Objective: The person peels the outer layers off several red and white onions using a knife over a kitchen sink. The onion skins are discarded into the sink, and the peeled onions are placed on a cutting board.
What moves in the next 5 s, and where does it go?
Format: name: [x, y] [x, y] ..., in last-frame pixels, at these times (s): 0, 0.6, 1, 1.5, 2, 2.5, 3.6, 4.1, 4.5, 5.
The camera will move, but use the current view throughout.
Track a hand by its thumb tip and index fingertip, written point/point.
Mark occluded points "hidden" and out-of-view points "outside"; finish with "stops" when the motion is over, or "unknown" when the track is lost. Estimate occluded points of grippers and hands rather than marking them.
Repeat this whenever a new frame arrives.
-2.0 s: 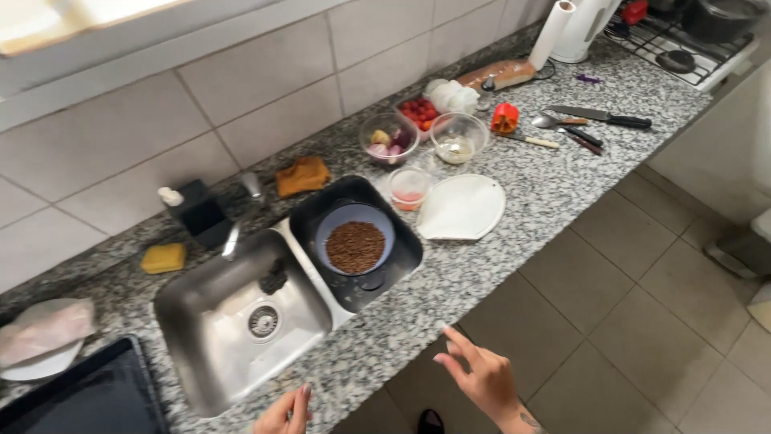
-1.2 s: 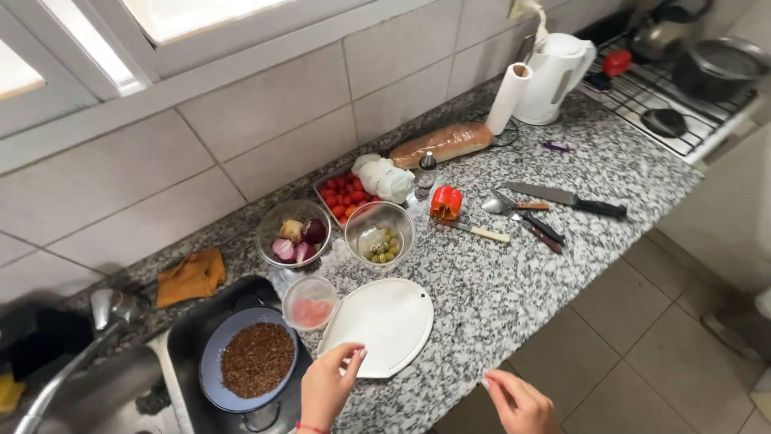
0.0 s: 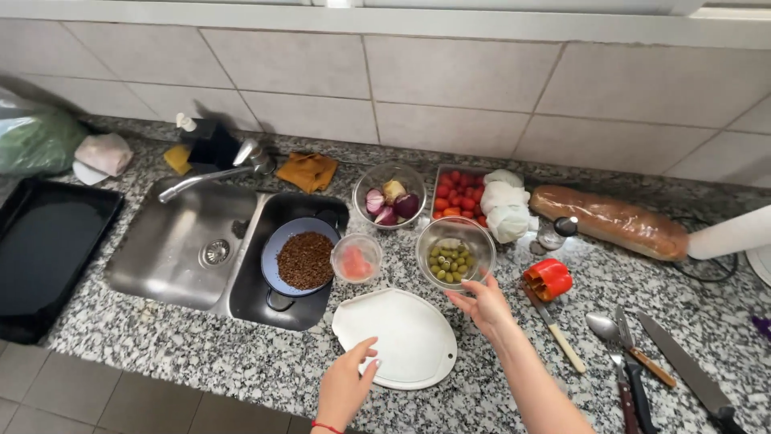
clear bowl of green olives: [455, 253] [495, 269] stops
small plastic tub with pink food: [357, 258] [357, 258] [357, 258] [357, 258] [357, 258] [336, 235] [364, 182] stops
clear bowl of onions: [389, 197] [389, 197] [389, 197] [389, 197] [389, 197] [392, 199] [397, 240] stops
red onion half: [375, 201] [375, 201] [375, 201] [375, 201] [375, 201] [375, 201] hidden [392, 301] [381, 322] [387, 330]
small knife with cream handle: [554, 329] [554, 329] [554, 329] [554, 329] [554, 329] [554, 329] [554, 329] [554, 329] [553, 333] [501, 351]
left hand: [376, 360]/[376, 339] [335, 335]/[337, 321] [353, 302]/[354, 292] [355, 315]/[358, 302] [359, 288]/[321, 251] [348, 251]/[320, 209] [385, 249]/[396, 227] [396, 319]/[394, 291] [363, 322]/[394, 317] [385, 346]/[388, 308]
right hand: [463, 284]/[480, 267] [497, 298]/[511, 289] [448, 373]/[444, 349] [448, 387]/[433, 351] [419, 337]/[425, 309] [400, 222]/[410, 213] [468, 383]/[462, 373] [522, 359]/[519, 345] [558, 356]/[565, 339] [507, 371]/[497, 366]

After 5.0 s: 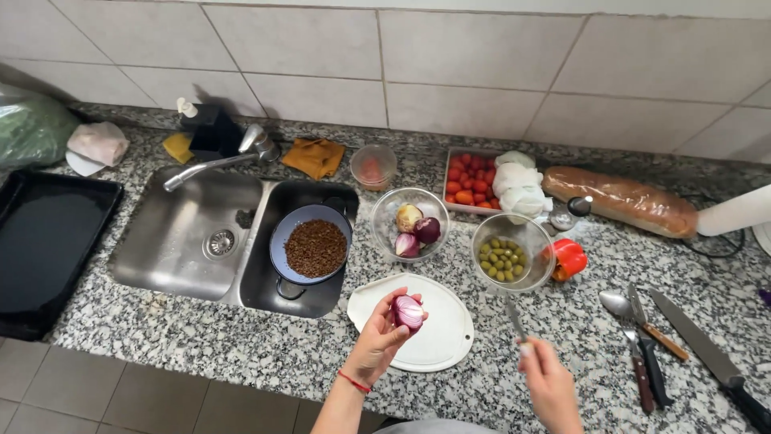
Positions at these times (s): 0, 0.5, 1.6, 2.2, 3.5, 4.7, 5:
red onion half: [407, 313] [435, 335] [443, 328] [445, 319] [220, 358] [15, 243] [14, 237]
small knife with cream handle: [519, 330] [455, 320] [453, 304] [452, 306] [270, 332] [88, 247] [90, 237]
left hand: [409, 329]/[407, 291] [419, 353]/[434, 303] [443, 350]/[444, 292] [460, 342]/[443, 280] [226, 386]/[219, 328] [15, 253]/[18, 233] [9, 243]/[18, 224]
right hand: [527, 350]/[515, 345] [442, 358]/[457, 344] [460, 351]/[465, 330] [464, 332]/[464, 337] [277, 350]/[288, 368] [72, 257]/[96, 273] [68, 250]/[88, 272]

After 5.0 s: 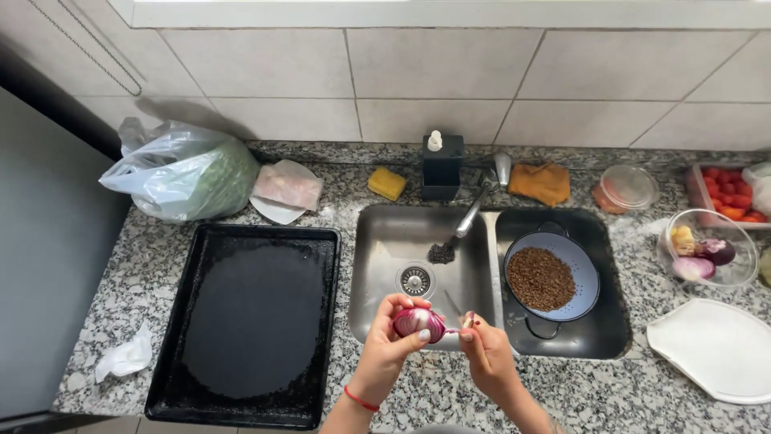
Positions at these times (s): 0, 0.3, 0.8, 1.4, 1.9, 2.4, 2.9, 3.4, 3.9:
red onion half: [418, 324] [409, 313] [428, 326] [452, 337] [452, 324] [444, 319] [406, 294] [427, 297] [450, 306]
small knife with cream handle: [457, 310] [502, 282] [476, 269] [456, 314] [454, 305] [447, 305] [454, 306] [470, 275] [485, 291]
left hand: [428, 334]/[411, 308] [408, 309]/[417, 301] [427, 323]/[432, 297] [443, 316]/[461, 312] [437, 309]/[450, 297] [430, 312]/[441, 296] [393, 286]/[408, 276] [423, 303]/[421, 278] [434, 316]/[436, 304]
right hand: [465, 331]/[465, 352] [501, 302]/[498, 319] [468, 299]/[483, 302] [444, 367]/[473, 337] [451, 351]/[461, 341] [456, 334]/[449, 350] [462, 327]/[463, 346] [463, 296]/[455, 285] [460, 310]/[454, 288]

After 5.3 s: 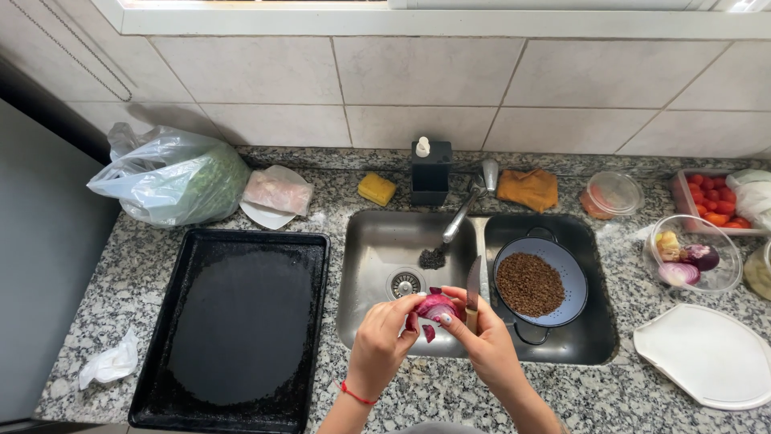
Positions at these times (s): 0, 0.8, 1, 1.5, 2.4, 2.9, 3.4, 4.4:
red onion half: [436, 309] [438, 318] [440, 317] [438, 317] [429, 316] [419, 303] [422, 304] [433, 306]
small knife with cream handle: [472, 293] [474, 299] [474, 299] [477, 293] [463, 291] [435, 289] [449, 286] [464, 295]
left hand: [412, 322]/[420, 297] [419, 316]/[425, 303] [428, 324]/[428, 307] [423, 318]/[430, 301] [412, 310]/[429, 299] [428, 310]/[411, 300] [413, 311]/[407, 301] [428, 315]/[428, 290]
right hand: [443, 318]/[443, 291] [446, 322]/[439, 301] [443, 322]/[441, 300] [450, 310]/[440, 300] [445, 314]/[432, 303] [424, 313]/[436, 298] [426, 314]/[431, 295] [427, 327]/[446, 305]

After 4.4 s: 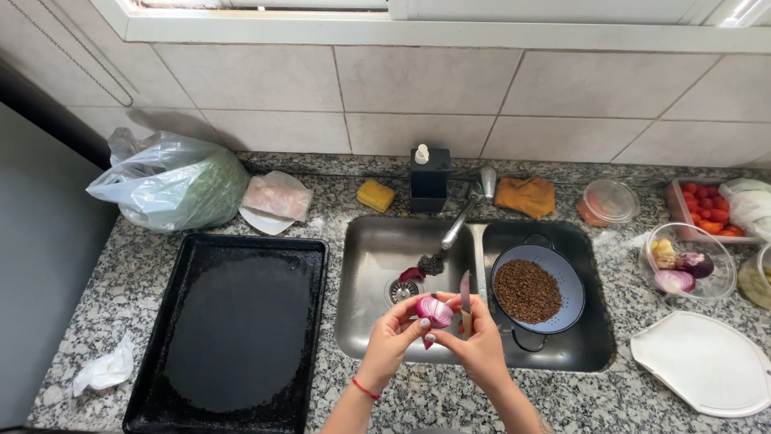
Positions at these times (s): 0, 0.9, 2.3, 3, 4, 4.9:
red onion half: [434, 312] [458, 346] [698, 351] stops
red onion half: [673, 281] [673, 281] hidden outside outside [439, 353]
small knife with cream handle: [465, 301] [520, 336] outside outside [741, 348] [441, 321]
left hand: [429, 322]/[429, 296] [468, 354]/[467, 337] [706, 282]/[670, 255] outside outside [460, 377]/[452, 312]
right hand: [427, 334]/[447, 311] [524, 360]/[515, 362] outside outside outside/[722, 342] [456, 367]/[464, 354]

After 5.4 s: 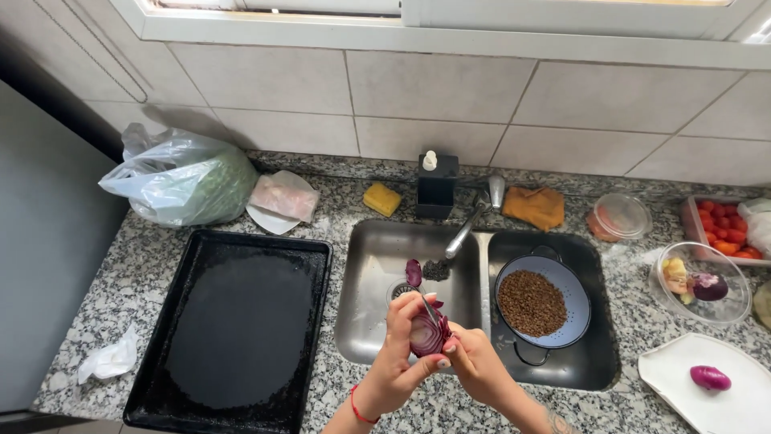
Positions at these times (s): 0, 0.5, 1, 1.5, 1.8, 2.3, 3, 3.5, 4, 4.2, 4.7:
red onion half: [428, 334] [420, 326] [370, 306] [400, 313] [425, 314] [429, 334] [419, 321] [375, 311] [392, 314] [414, 319] [439, 324]
small knife with cream handle: [430, 311] [425, 319] [443, 299] [446, 287] [427, 312] [430, 308] [420, 315] [445, 330] [457, 299] [445, 322] [474, 324]
left hand: [444, 354]/[432, 299] [436, 345]/[426, 297] [392, 324]/[367, 282] [387, 306]/[398, 291] [419, 312]/[422, 312] [421, 308]/[440, 300] [400, 302]/[420, 300] [366, 300]/[377, 290] [383, 307]/[390, 295] [402, 314]/[413, 300] [421, 323]/[426, 312]
right hand: [449, 342]/[435, 352] [439, 335]/[443, 354] [449, 321]/[451, 347] [430, 331]/[457, 306] [419, 346]/[447, 331] [427, 358]/[449, 332] [428, 333]/[428, 357] [434, 365]/[441, 356] [444, 324]/[461, 332] [419, 336]/[420, 312] [443, 337]/[444, 313]

